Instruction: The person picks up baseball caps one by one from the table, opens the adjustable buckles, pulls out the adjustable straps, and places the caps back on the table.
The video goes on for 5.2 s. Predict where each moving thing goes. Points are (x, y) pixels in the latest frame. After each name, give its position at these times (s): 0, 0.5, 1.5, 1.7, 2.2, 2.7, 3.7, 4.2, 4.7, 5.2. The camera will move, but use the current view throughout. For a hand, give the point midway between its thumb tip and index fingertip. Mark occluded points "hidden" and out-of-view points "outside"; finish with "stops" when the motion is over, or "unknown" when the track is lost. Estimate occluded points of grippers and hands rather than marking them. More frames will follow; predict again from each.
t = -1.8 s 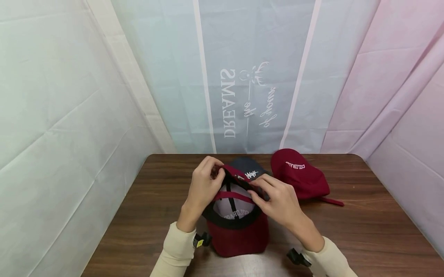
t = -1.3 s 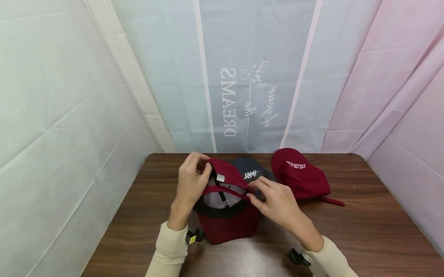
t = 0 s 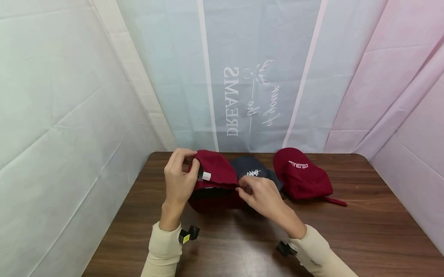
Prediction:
maroon Colorado baseball cap: (214, 180) (209, 172) (205, 164) (204, 161) (205, 161) (205, 169) stops
left hand: (197, 156) (193, 155) (192, 157) (192, 158) (195, 164) (199, 173) (201, 189) (204, 187) (215, 184) (233, 188)
right hand: (243, 191) (237, 182) (234, 169) (233, 166) (234, 165) (232, 170) (228, 176) (230, 177) (237, 177) (258, 176)

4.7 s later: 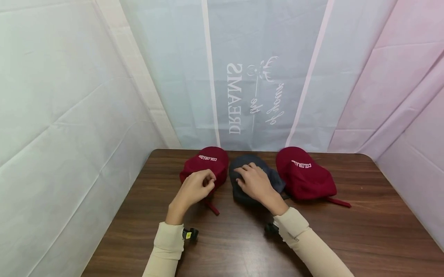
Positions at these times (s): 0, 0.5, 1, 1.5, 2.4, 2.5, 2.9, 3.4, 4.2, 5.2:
left hand: (217, 183) (235, 187) (250, 193) (256, 200) (249, 185) (248, 183) (245, 176) (253, 187) (255, 186) (249, 180)
right hand: (239, 176) (261, 175) (282, 178) (287, 186) (282, 181) (282, 179) (282, 172) (281, 165) (283, 165) (272, 178)

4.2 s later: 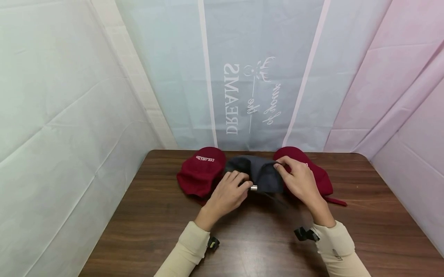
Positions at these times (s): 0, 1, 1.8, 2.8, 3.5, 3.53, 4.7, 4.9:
dark gray baseball cap: (255, 175) (251, 176) (249, 172) (252, 186) stops
left hand: (253, 187) (247, 180) (246, 177) (250, 176) stops
right hand: (280, 165) (270, 179) (261, 180) (264, 173) (259, 177) (259, 177) (259, 182) (259, 183)

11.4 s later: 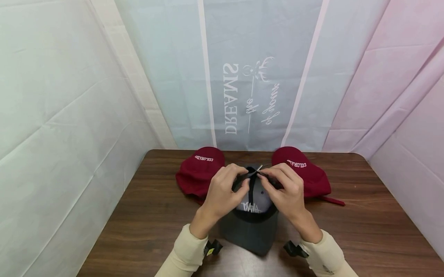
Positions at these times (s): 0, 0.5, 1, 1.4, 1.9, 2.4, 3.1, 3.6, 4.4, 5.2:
dark gray baseball cap: (250, 209) (245, 223) (246, 219) (247, 218) (246, 219) (246, 221) (245, 218) (239, 203) (236, 188) (235, 180)
left hand: (251, 177) (254, 179) (248, 174) (245, 172) (248, 182) (252, 183) (241, 172) (233, 162) (222, 154) (220, 154)
right hand: (264, 175) (261, 180) (266, 173) (267, 172) (266, 172) (265, 176) (263, 175) (261, 175) (258, 183) (264, 189)

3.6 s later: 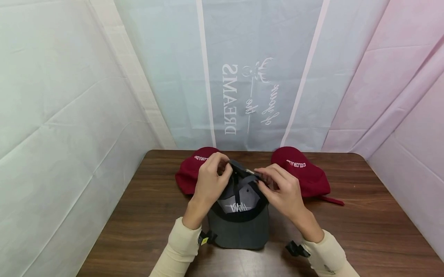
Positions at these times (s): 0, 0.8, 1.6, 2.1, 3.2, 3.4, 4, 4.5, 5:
dark gray baseball cap: (239, 205) (235, 190) (234, 182) (239, 171) (244, 164) (244, 167) (245, 173) (244, 175) (242, 176)
left hand: (232, 165) (221, 156) (219, 156) (221, 158) (230, 167) (233, 170) (237, 181) (240, 187) (241, 191)
right hand: (261, 177) (258, 185) (263, 191) (269, 181) (273, 168) (273, 169) (273, 174) stops

